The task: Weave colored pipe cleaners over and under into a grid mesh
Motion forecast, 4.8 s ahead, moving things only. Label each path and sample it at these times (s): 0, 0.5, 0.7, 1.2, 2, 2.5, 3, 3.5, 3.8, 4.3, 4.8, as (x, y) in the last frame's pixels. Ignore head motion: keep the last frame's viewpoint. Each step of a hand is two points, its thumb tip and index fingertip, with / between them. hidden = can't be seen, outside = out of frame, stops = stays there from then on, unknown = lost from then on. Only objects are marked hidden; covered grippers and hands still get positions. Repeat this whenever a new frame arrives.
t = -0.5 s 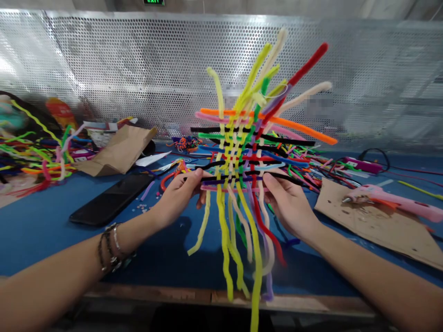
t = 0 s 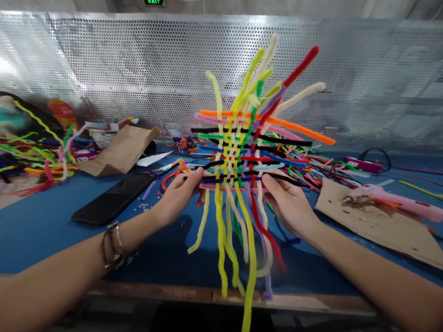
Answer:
woven multicolored pipe cleaner mesh: (237, 153) (235, 154) (237, 154) (236, 153) (237, 152) (239, 155) (226, 161) (222, 154) (217, 152) (200, 146) (220, 155)
pink pipe cleaner: (230, 188) (230, 188) (231, 188) (230, 189) (230, 190) (231, 191) (231, 190) (236, 185) (241, 184) (261, 169) (310, 121)
left hand: (206, 167)/(216, 182) (213, 171)/(216, 185) (217, 174)/(212, 197) (216, 176)/(212, 191) (214, 171)/(212, 188) (212, 168)/(222, 184) (222, 186)/(216, 191) (215, 177)/(213, 182) (210, 175)/(213, 177) (194, 167)/(201, 162) (200, 167)/(200, 168)
right hand: (263, 176)/(259, 183) (264, 176)/(259, 184) (264, 176)/(261, 188) (262, 179)/(261, 202) (260, 186)/(265, 207) (259, 182)/(264, 208) (258, 179)/(265, 204) (260, 175)/(269, 196) (263, 174)/(271, 193) (290, 155)/(301, 176) (332, 129)/(330, 150)

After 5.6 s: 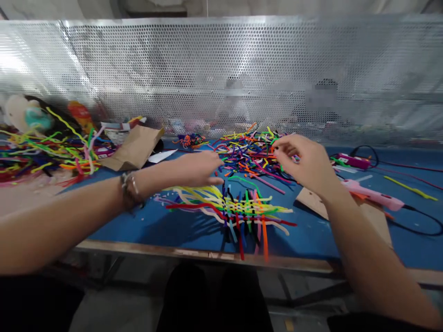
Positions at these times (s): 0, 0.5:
left hand: (220, 189)/(220, 177) (229, 224)/(226, 205)
right hand: (273, 156)/(267, 155) (238, 225)/(230, 205)

